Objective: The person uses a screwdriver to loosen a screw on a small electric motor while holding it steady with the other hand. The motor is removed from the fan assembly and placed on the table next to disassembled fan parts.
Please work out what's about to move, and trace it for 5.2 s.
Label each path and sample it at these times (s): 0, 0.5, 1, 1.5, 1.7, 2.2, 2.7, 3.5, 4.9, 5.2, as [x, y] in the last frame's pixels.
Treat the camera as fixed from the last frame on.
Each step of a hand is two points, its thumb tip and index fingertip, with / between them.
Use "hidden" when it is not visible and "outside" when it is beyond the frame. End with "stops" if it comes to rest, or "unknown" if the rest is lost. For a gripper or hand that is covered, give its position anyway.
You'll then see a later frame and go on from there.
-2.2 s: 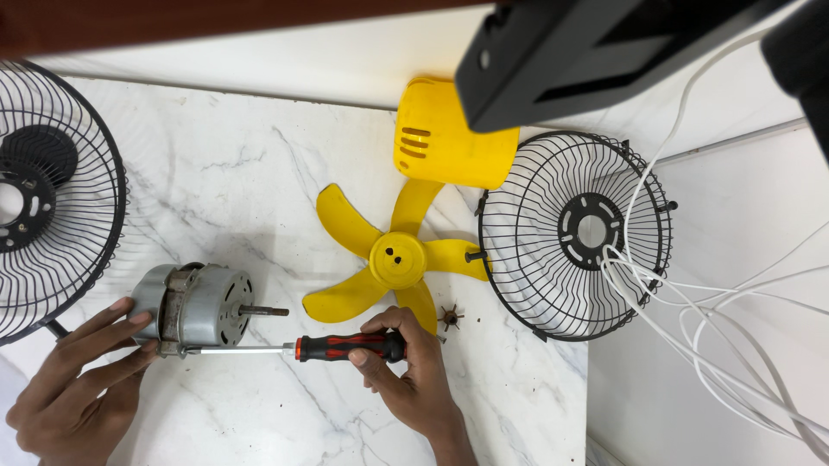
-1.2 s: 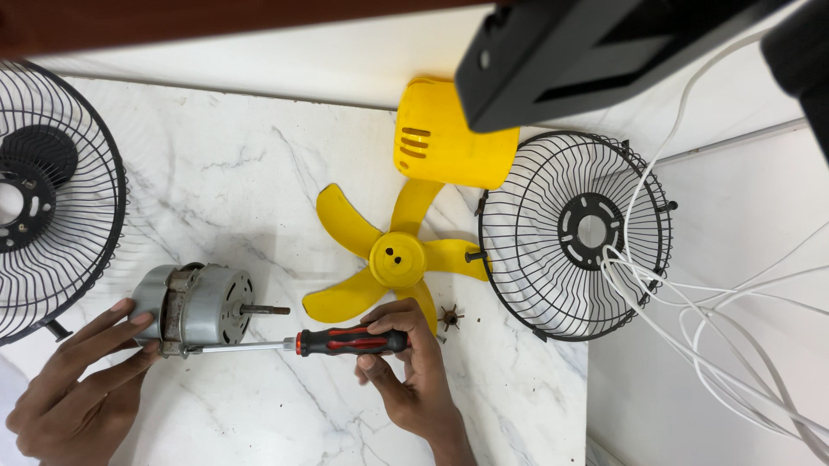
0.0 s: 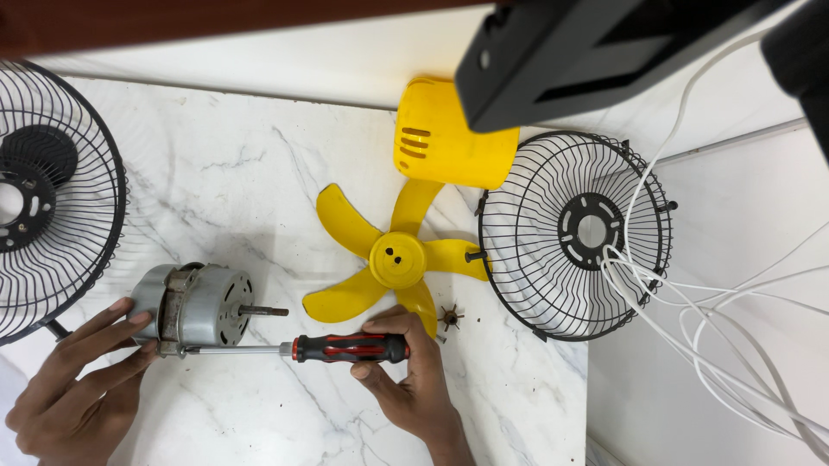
gray metal electric motor: [196, 308] [195, 308] [195, 310] [198, 308] [198, 307] [196, 310] [197, 310] [205, 304] [212, 344] [210, 365]
red and black screwdriver: [304, 348] [303, 351] [307, 357] [310, 363] [310, 370] [300, 387] [304, 384] [356, 291] [276, 328] [276, 334]
left hand: [150, 343]/[147, 354] [133, 353]/[146, 351] [143, 350]/[153, 352] [161, 351]/[156, 346] [163, 345]/[157, 348] [146, 341]/[153, 344] [150, 340]/[154, 348] [252, 329]/[144, 305] [210, 369]/[146, 297] [214, 410]/[200, 338]
right hand: [350, 365]/[369, 329] [347, 369]/[362, 338] [350, 356]/[358, 346] [319, 381]/[335, 347] [330, 374]/[334, 355] [305, 399]/[325, 372] [305, 406]/[321, 379] [359, 316]/[376, 296] [287, 368]/[277, 327] [287, 364]/[280, 330]

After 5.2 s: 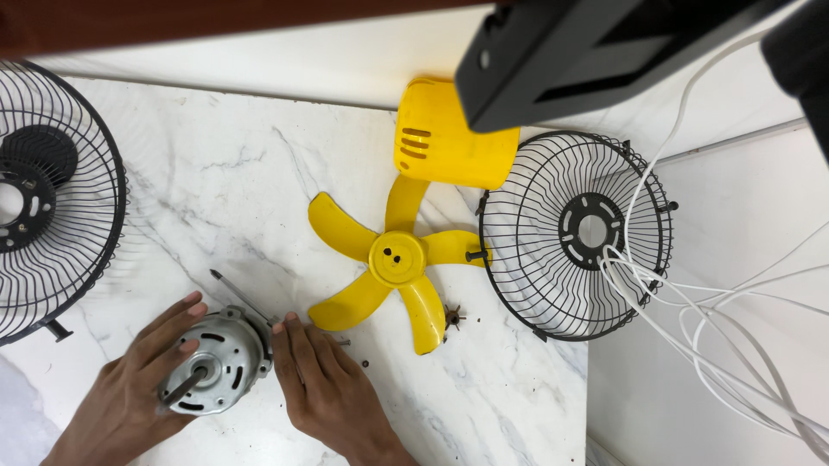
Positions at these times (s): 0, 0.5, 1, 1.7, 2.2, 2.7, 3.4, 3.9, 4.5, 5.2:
gray metal electric motor: [214, 362] [191, 344] [201, 357] [190, 327] [192, 337] [191, 351] [196, 379] [207, 374] [215, 363] [211, 357]
red and black screwdriver: [280, 331] [357, 286] [315, 313] [271, 335] stops
left hand: [218, 408]/[204, 336] [208, 383]/[161, 311] [205, 404]/[176, 319] [119, 347]/[160, 290] [214, 395]/[167, 288] [213, 391]/[173, 309] [195, 424]/[205, 362] [200, 422]/[212, 380] [199, 413]/[214, 381] [205, 403]/[189, 401]
right hand: [291, 361]/[284, 327] [359, 313]/[359, 287] [283, 379]/[280, 339] [311, 366]/[308, 338] [360, 387]/[351, 343] [352, 377]/[349, 342] [300, 400]/[281, 383] [253, 412]/[255, 414] [249, 414]/[239, 411] [237, 431]/[226, 407]

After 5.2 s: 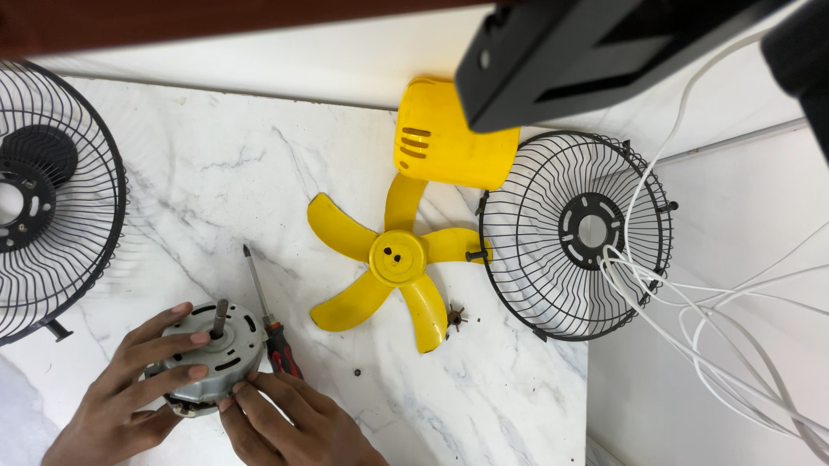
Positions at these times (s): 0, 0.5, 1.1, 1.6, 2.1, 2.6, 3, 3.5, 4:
gray metal electric motor: [211, 357] [202, 353] [187, 341] [186, 342] [186, 342] [191, 351] stops
left hand: [205, 403]/[189, 401] [223, 407]/[223, 373] [211, 385]/[189, 328] [213, 386]/[190, 329] [208, 385]/[190, 332] [219, 395]/[203, 347] [230, 400]/[213, 353] [237, 399]/[219, 356] [239, 393]/[223, 358]
right hand: [238, 431]/[227, 407] [253, 397]/[232, 361] [366, 366]/[364, 331] [357, 396]/[355, 379] [340, 385]/[338, 367] [271, 401]/[264, 393] [252, 386]/[259, 370] [243, 391]/[268, 371] [249, 382]/[266, 371]

